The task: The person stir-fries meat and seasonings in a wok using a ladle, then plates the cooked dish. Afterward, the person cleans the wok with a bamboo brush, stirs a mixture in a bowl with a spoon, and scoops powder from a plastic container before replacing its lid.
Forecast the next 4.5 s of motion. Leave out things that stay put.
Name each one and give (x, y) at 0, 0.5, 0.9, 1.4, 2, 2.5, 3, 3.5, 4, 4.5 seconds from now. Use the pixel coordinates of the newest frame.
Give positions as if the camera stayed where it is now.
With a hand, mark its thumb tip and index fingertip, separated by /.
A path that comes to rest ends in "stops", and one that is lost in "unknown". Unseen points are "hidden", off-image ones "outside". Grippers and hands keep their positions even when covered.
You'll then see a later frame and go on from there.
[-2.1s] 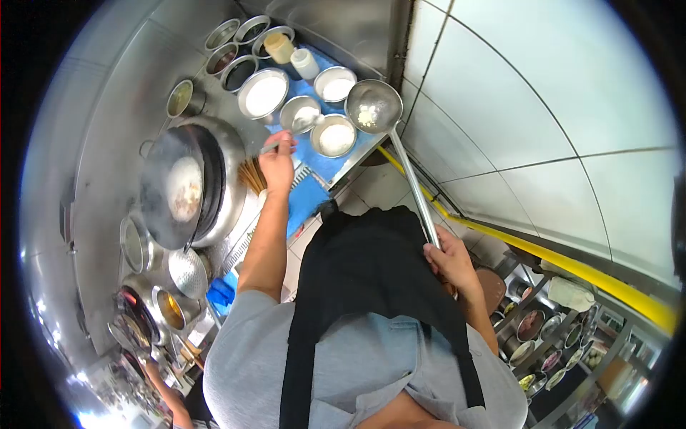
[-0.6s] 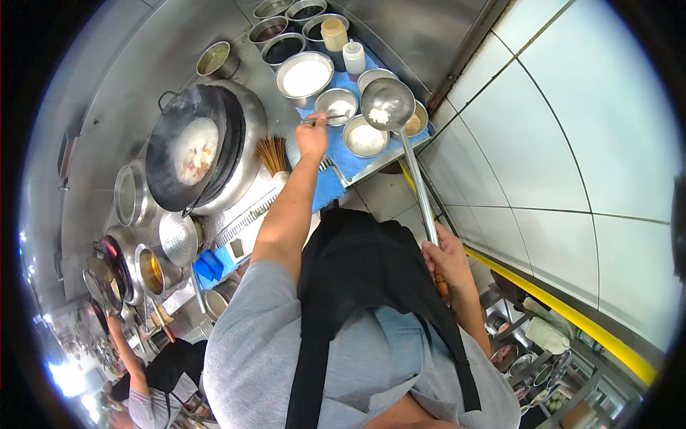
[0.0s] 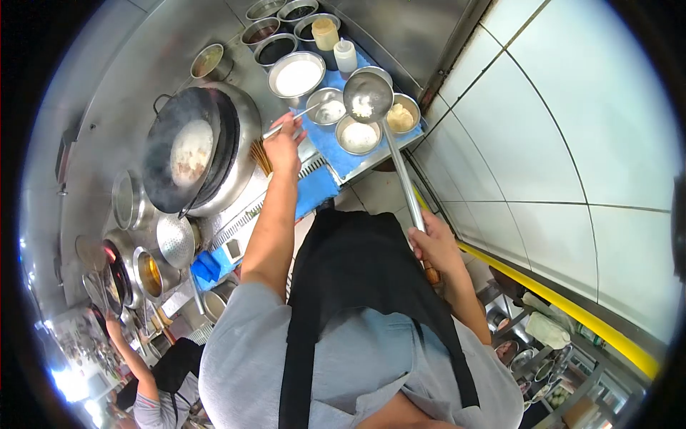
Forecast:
long steel ladle with wooden grip: (399, 163) (296, 131) (200, 154) (185, 182) (268, 81) (295, 64) (291, 50) (240, 88) (182, 167) (184, 183)
small metal seasoning spoon: (298, 116) (354, 148) stops
yellowish squeeze bottle: (325, 34) (325, 34) (325, 34) (325, 34) (325, 34) (325, 34) (331, 29) (137, 50) (148, 219) (143, 222)
left hand: (289, 118)/(292, 114) (334, 160)/(331, 150) (256, 239)/(251, 230) (200, 263)/(199, 258) (224, 179)/(219, 166) (320, 34)/(295, 13) (332, 39)/(318, 23) (129, 47)/(122, 45) (151, 235)/(140, 226) (140, 236)/(135, 225)
right hand: (410, 231)/(406, 213) (332, 200)/(326, 181) (223, 179)/(221, 170) (217, 210)/(210, 187) (280, 129)/(285, 107) (304, 107)/(308, 86) (307, 103)/(310, 84) (261, 126)/(257, 107) (219, 184)/(208, 166) (218, 214)/(209, 191)

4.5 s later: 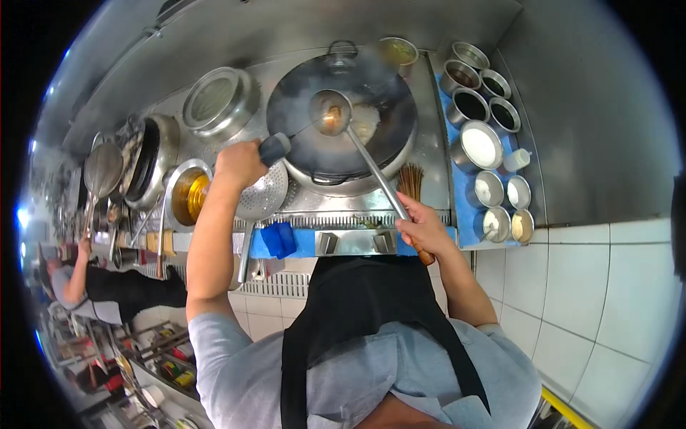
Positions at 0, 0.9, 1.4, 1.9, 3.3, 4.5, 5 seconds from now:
long steel ladle with wooden grip: (371, 164) (455, 129) (509, 156) (512, 148) (455, 114) (508, 121) (506, 119)
yellowish squeeze bottle: (266, 152) (528, 123) (530, 142) stops
left hand: (260, 166)/(257, 149) (540, 139)/(534, 117) (543, 148)/(541, 122) (347, 244)/(346, 236) (319, 316)/(319, 319) (326, 299)/(323, 296) (326, 304)/(322, 301)
right hand: (397, 224)/(393, 193) (465, 193)/(465, 174) (495, 184)/(505, 172) (495, 172)/(503, 161) (455, 158)/(461, 138) (501, 150)/(507, 138) (499, 150)/(505, 138)

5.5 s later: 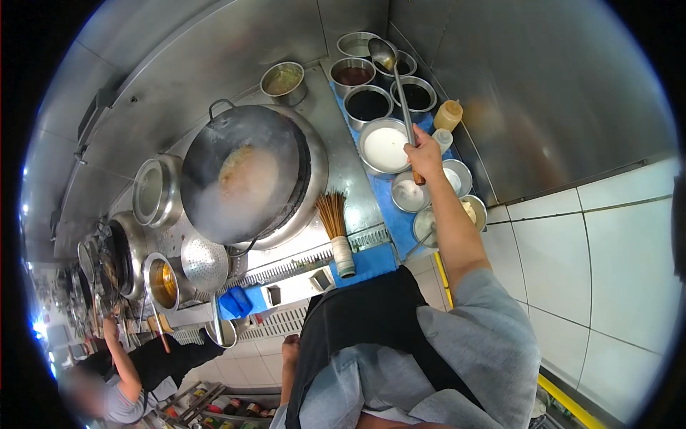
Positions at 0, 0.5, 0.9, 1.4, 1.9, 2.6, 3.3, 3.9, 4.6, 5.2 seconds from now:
long steel ladle with wooden grip: (403, 104) (411, 102) (314, 159) (266, 192) (252, 243) (268, 188) (286, 190) (245, 209) (277, 205) (342, 181)
left hand: (299, 339)/(297, 336) (300, 337)/(298, 335) (302, 332)/(300, 335) (307, 353)/(303, 352) (284, 348)/(284, 347) (322, 304)/(321, 298) (315, 278)/(321, 272) (302, 346)/(301, 347) (270, 332)/(269, 330) (341, 218)/(332, 203)
right hand: (407, 147)/(414, 126) (416, 137)/(416, 122) (348, 203)/(341, 174) (296, 230)/(288, 202) (301, 279)/(284, 254) (299, 231)/(291, 202) (326, 238)/(316, 207) (283, 238)/(268, 213) (304, 246)/(296, 219) (381, 246)/(375, 215)

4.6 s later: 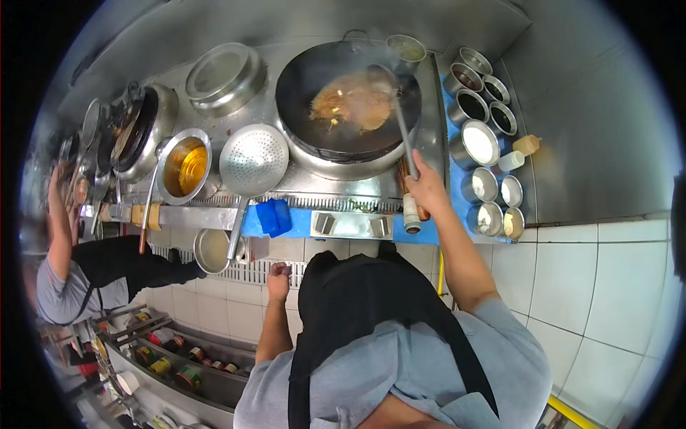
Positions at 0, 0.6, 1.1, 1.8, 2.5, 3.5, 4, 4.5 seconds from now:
long steel ladle with wooden grip: (404, 133) (469, 144) (522, 183) (505, 185) (382, 139) (385, 127) (410, 126) (379, 153)
left hand: (288, 267)/(285, 264) (455, 171)/(451, 156) (476, 155)/(472, 145) (482, 123)/(479, 121) (274, 174)/(269, 173) (349, 252)/(342, 247) (379, 251)/(373, 243) (303, 258)/(290, 252)
right hand: (410, 180)/(413, 154) (478, 206)/(478, 181) (520, 234)/(524, 213) (511, 238)/(512, 216) (397, 180)/(398, 153) (415, 169)/(409, 142) (431, 172)/(429, 143) (417, 202)/(409, 171)

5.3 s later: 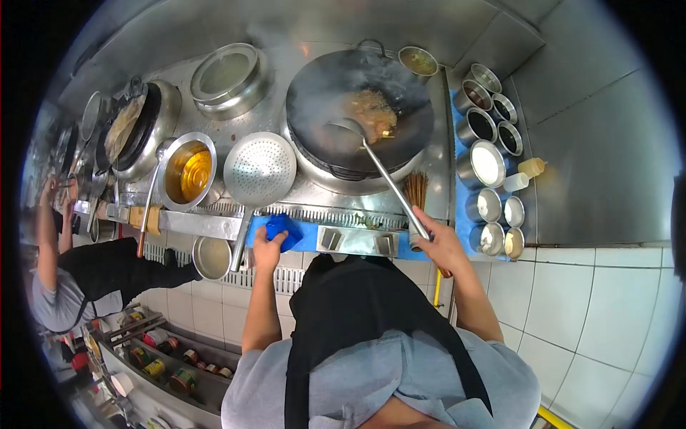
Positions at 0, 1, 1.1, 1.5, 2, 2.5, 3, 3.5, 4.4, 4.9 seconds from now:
long steel ladle with wooden grip: (389, 180) (413, 143) (406, 154) (390, 143) (409, 199) (407, 191) (404, 171) (394, 173) (417, 172) (431, 200)
folded dark blue cloth: (283, 231) (346, 260) (348, 257) (341, 199) (365, 203) (356, 213) (353, 242) (349, 205) (351, 185) (353, 186)
large black wok: (359, 112) (359, 112) (359, 112) (359, 112) (361, 138) (360, 133) (360, 147) (362, 127) (361, 121) (360, 115)
left hand: (283, 233)/(276, 228) (339, 252)/(334, 244) (341, 249)/(338, 241) (325, 180)/(338, 183) (358, 192)/(362, 194) (348, 205)/(352, 207) (350, 226)/(352, 225) (344, 200)/(348, 203) (347, 174)/(350, 177) (348, 177)/(348, 180)
right hand: (417, 238)/(416, 205) (428, 186)/(426, 160) (426, 195)/(425, 169) (419, 186)/(412, 158) (459, 262)/(444, 230) (449, 267)/(441, 231) (427, 233)/(424, 199) (421, 225)/(416, 196) (432, 236)/(440, 206) (429, 250)/(441, 225)

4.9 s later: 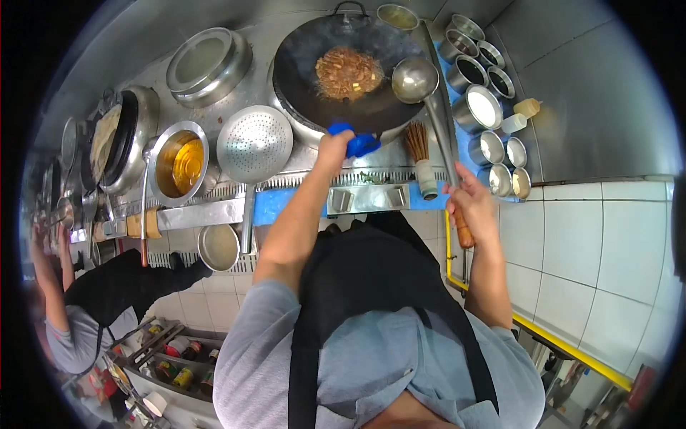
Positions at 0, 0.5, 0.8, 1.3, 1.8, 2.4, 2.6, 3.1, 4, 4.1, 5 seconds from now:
long steel ladle with wooden grip: (443, 139) (385, 123) (423, 142) (399, 134) (431, 146) (461, 104) (465, 128) (448, 106) (421, 126) (413, 126) (298, 423)
folded dark blue cloth: (357, 140) (378, 182) (369, 158) (350, 183) (401, 177) (476, 147) (477, 143) (509, 122) (412, 180) (392, 200) (367, 405)
large black wok: (349, 73) (373, 104) (358, 83) (371, 79) (356, 89) (367, 88) (354, 85) (364, 61) (352, 72) stops
left hand: (350, 132)/(350, 136) (352, 160)/(357, 161) (349, 139)/(353, 142) (341, 163)/(333, 151) (349, 163)/(345, 158) (352, 154)/(353, 153) (363, 153)/(362, 151) (366, 150)/(346, 141) (377, 177)/(363, 171) (376, 188)/(358, 176) (333, 407)/(325, 414)
right hand: (450, 190)/(456, 164) (405, 155)/(396, 132) (444, 185)/(432, 160) (408, 183)/(402, 148) (448, 184)/(436, 155) (496, 159)/(470, 125) (499, 175)/(479, 144) (494, 170)/(466, 133) (448, 157)/(430, 139) (443, 153)/(426, 138) (340, 414)/(312, 409)

